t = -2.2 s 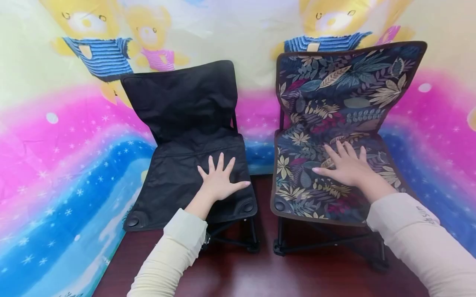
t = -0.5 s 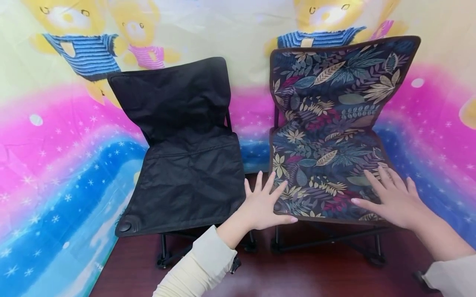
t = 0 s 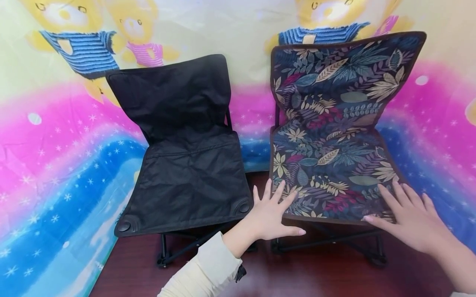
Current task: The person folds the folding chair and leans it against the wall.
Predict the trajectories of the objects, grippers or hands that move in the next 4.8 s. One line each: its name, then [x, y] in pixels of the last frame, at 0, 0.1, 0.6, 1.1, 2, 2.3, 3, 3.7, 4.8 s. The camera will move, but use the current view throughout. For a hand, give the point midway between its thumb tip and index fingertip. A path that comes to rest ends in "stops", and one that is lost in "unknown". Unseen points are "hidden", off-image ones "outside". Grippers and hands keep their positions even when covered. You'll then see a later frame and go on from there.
left hand: [304, 209] [304, 210] [298, 208] [291, 208] [285, 203] [283, 204] [286, 203] [289, 199] [296, 192]
right hand: [379, 200] [381, 202] [393, 209] [404, 216] [420, 217] [427, 216] [428, 213] [423, 207] [417, 198]

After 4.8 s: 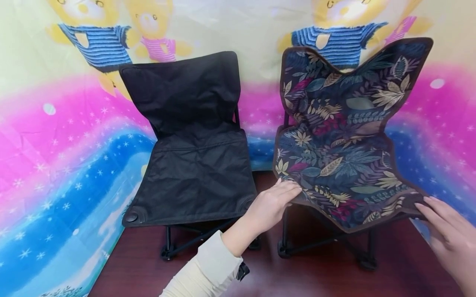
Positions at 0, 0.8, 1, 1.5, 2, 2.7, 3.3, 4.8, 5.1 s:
leaf-patterned folding chair: [338, 144] [338, 146] [338, 146] [336, 146] [336, 145] [334, 146] [332, 146] [326, 146] [325, 147]
left hand: [300, 195] [303, 192] [304, 191] [306, 188] [308, 185] [309, 183] [311, 182] [311, 176] [313, 176]
right hand: [426, 208] [417, 203] [414, 203] [406, 200] [403, 196] [390, 190] [384, 188] [364, 177] [361, 176]

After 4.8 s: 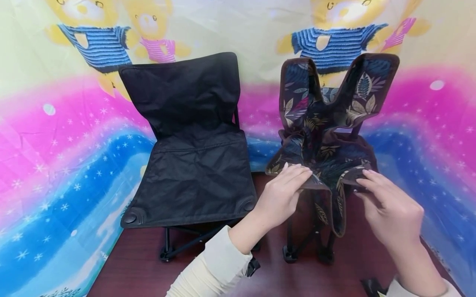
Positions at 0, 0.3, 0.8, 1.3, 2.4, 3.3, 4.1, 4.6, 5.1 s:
left hand: [310, 179] [311, 179] [316, 180] [318, 180] [319, 178] [315, 184] [302, 197] [298, 206] [295, 211]
right hand: [363, 181] [361, 179] [356, 179] [352, 177] [350, 177] [358, 181] [365, 198] [357, 206] [350, 213]

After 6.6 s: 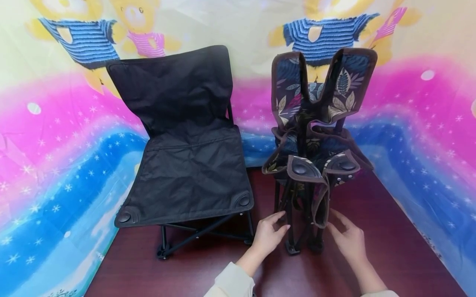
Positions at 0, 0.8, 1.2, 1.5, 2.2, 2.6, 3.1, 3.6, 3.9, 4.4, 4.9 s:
leaf-patterned folding chair: [314, 144] [314, 145] [313, 145] [314, 145] [314, 145] [313, 145] [309, 141] [306, 137] [304, 134] [302, 131] [301, 130]
left hand: [290, 219] [292, 216] [292, 216] [294, 214] [294, 216] [294, 214] [291, 208] [288, 203] [287, 200] [285, 196] [285, 193]
right hand: [333, 217] [329, 214] [329, 214] [327, 215] [327, 216] [326, 214] [323, 209] [320, 204] [318, 200] [317, 197] [314, 195]

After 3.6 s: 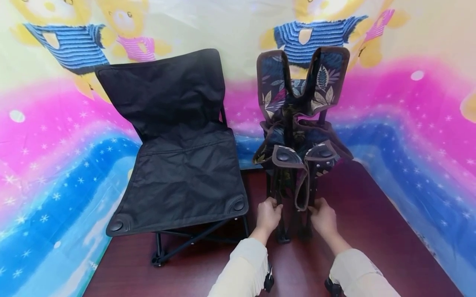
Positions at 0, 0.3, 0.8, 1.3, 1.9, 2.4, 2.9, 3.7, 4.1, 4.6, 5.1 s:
leaf-patterned folding chair: [299, 139] [297, 136] [295, 133] [294, 132] [291, 128] [291, 125] [291, 126] [290, 127] stops
left hand: [283, 205] [282, 202] [280, 198] [279, 195] [278, 191] stops
right hand: [315, 205] [313, 201] [312, 199] [309, 196] [306, 190] stops

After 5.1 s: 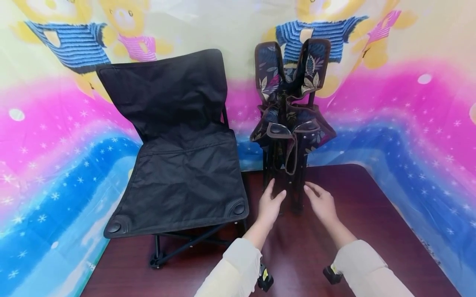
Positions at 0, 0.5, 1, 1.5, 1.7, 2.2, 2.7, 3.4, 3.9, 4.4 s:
left hand: [282, 184] [283, 185] [280, 189] [275, 198] [268, 203] [244, 210] [213, 213] [183, 223] [159, 226] [142, 229]
right hand: [309, 184] [312, 186] [311, 190] [306, 196] [302, 198] [290, 202] [275, 206] [255, 210] [245, 219] [241, 223]

